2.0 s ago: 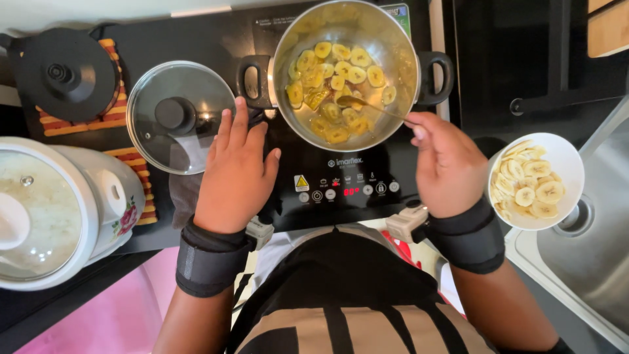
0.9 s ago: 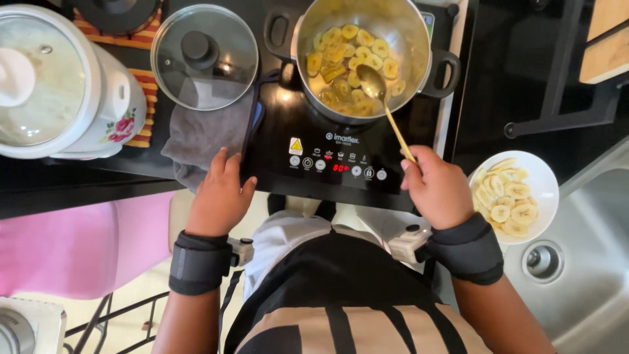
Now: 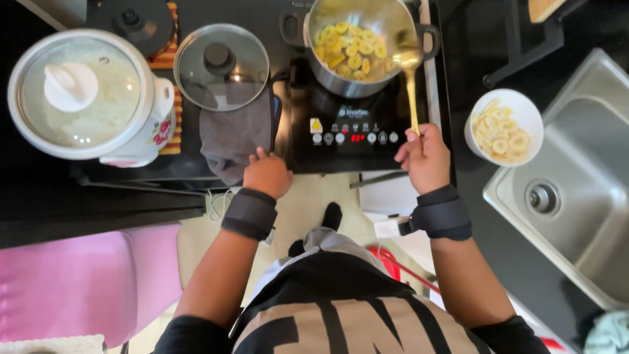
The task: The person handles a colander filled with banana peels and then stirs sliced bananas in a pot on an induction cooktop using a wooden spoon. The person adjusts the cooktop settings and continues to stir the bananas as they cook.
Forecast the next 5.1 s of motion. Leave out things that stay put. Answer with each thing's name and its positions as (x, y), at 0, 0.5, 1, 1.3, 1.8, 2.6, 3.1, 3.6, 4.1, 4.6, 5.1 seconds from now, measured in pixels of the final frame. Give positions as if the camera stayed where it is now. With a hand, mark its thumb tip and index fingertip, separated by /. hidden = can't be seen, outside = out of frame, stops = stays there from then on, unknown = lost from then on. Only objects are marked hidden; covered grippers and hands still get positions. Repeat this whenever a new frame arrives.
gold metal spoon: (411, 87) (417, 112) (478, 138) (501, 160) (494, 165) (457, 158) (558, 146) outside outside outside outside
left hand: (288, 174)/(270, 158) (289, 170)/(276, 156) (290, 168)/(278, 157) (287, 161)/(277, 156) (277, 159)/(275, 157) (276, 159)/(275, 156) (282, 169)/(273, 165) (280, 169)/(270, 168) (281, 167)/(263, 171) (279, 163)/(264, 170) (280, 160)/(263, 165)
right hand: (409, 134)/(407, 136) (392, 145)/(393, 145) (432, 163)/(431, 164) (470, 172)/(464, 175) (490, 173)/(471, 173) (442, 185)/(431, 184) (533, 184)/(507, 176) outside outside outside outside

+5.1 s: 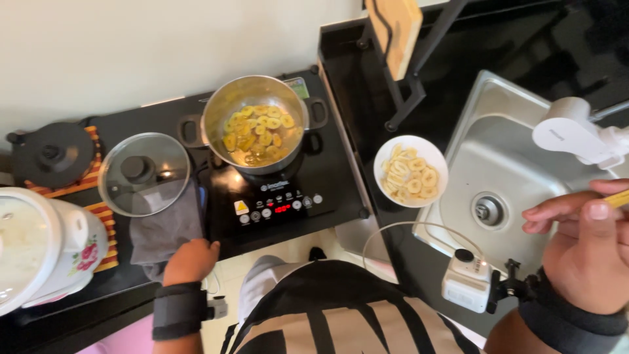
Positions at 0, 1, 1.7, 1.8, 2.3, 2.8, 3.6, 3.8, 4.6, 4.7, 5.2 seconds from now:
gold metal spoon: (619, 199) (266, 163) (262, 140) (260, 139) (250, 141) (257, 139) (263, 138) (265, 138) (255, 137) (255, 140) (266, 139)
left hand: (216, 243)/(203, 253) (163, 187)/(154, 182) (166, 186)/(160, 180) (164, 184)/(159, 177) (166, 184)/(164, 178) (168, 184)/(165, 176) (175, 185)/(165, 173) (175, 186)/(165, 173) (177, 185)/(167, 170) stops
right hand: (600, 210)/(587, 203) (304, 199)/(311, 194) (280, 142)/(288, 143) (277, 139)/(285, 139) (272, 143)/(277, 140) (276, 145)/(282, 143) (280, 141)/(288, 141) (282, 139)/(290, 140) (273, 139)/(283, 141) (274, 141)/(282, 142) (285, 143)/(294, 142)

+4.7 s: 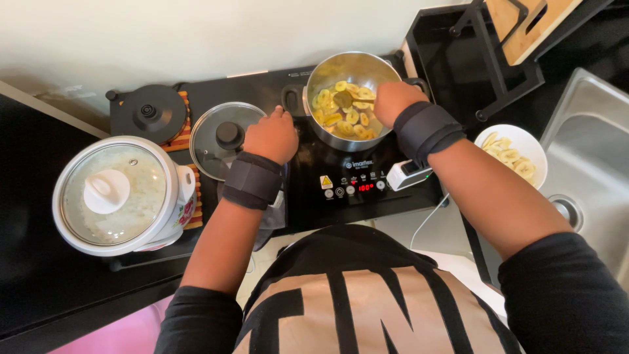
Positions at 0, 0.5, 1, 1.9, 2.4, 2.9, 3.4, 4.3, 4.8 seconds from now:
gold metal spoon: (363, 100) (377, 98) (374, 124) (404, 110) (407, 113) (403, 112) (388, 124) (385, 109) (379, 110)
left hand: (293, 132)/(284, 118) (293, 133)/(284, 117) (292, 137)/(284, 117) (296, 145)/(286, 133) (307, 166)/(297, 151) (296, 193)/(284, 182) (288, 215)/(277, 212) (288, 211)/(283, 214) (289, 214)/(283, 214)
right hand: (382, 102)/(386, 105) (397, 102)/(402, 104) (394, 126)/(396, 128) (427, 130)/(431, 132) (429, 135)/(433, 136) (430, 135)/(433, 135) (410, 142)/(413, 142) (408, 115)/(409, 119) (399, 98)/(403, 99)

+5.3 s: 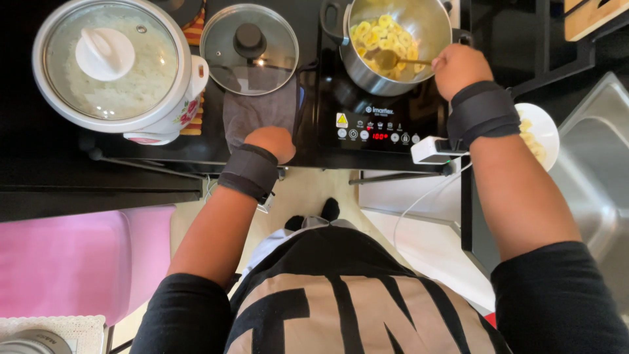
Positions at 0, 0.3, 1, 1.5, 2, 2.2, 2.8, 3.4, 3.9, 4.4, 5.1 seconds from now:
gold metal spoon: (409, 61) (415, 56) (419, 58) (419, 69) (424, 61) (424, 62) (421, 75) (398, 61) (394, 60) (395, 56) (403, 53)
left hand: (287, 145)/(282, 147) (288, 144)/(282, 146) (290, 138)/(289, 139) (287, 140)/(286, 141) (278, 114)/(266, 116) (292, 44)/(276, 40) (310, 20)/(306, 20) (311, 19)/(309, 14) (312, 20)/(310, 14) stops
right hand: (436, 59)/(440, 62) (444, 56)/(448, 60) (454, 59)/(454, 61) (451, 64)/(452, 68) (465, 63)/(464, 67) (460, 61)/(463, 69) (446, 76)/(453, 84) (423, 66)/(429, 74) (420, 80)/(422, 80) (420, 74)/(423, 73) (428, 74)/(430, 73)

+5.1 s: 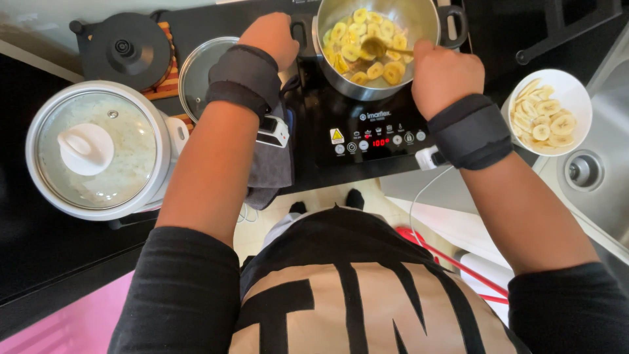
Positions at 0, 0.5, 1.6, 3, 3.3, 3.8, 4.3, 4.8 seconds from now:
gold metal spoon: (393, 49) (397, 59) (410, 37) (424, 45) (395, 63) (385, 76) (414, 18) (371, 46)
left hand: (293, 41)/(286, 26) (293, 42)/(288, 21) (294, 50)/(285, 40) (295, 46)/(289, 34) (294, 47)/(288, 36) (292, 44)/(286, 38) stops
right hand: (426, 65)/(427, 63) (428, 66)/(431, 64) (441, 36)/(444, 39) (454, 51)/(456, 49) (424, 59)/(423, 58) (419, 71)/(417, 67) (444, 22)/(448, 17) (404, 37)/(399, 39)

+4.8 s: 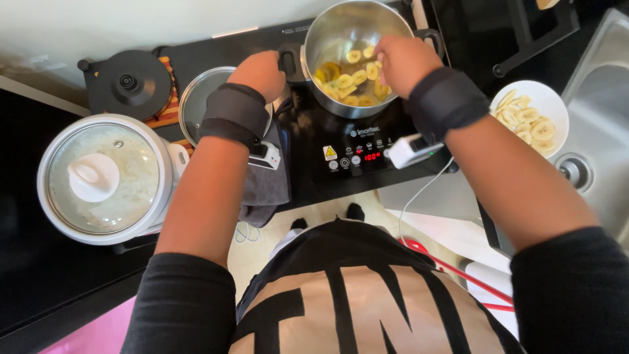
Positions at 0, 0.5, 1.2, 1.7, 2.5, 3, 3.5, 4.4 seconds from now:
gold metal spoon: (354, 65) (382, 86) (402, 68) (382, 72) (369, 63) (393, 70) (394, 70) (395, 57)
right hand: (382, 55)/(378, 57) (415, 85)/(412, 82) (432, 66)/(433, 64) (413, 73)/(411, 71) (399, 66)/(397, 61) (421, 68)/(421, 66) (425, 64)/(422, 63) (429, 58)/(424, 54)

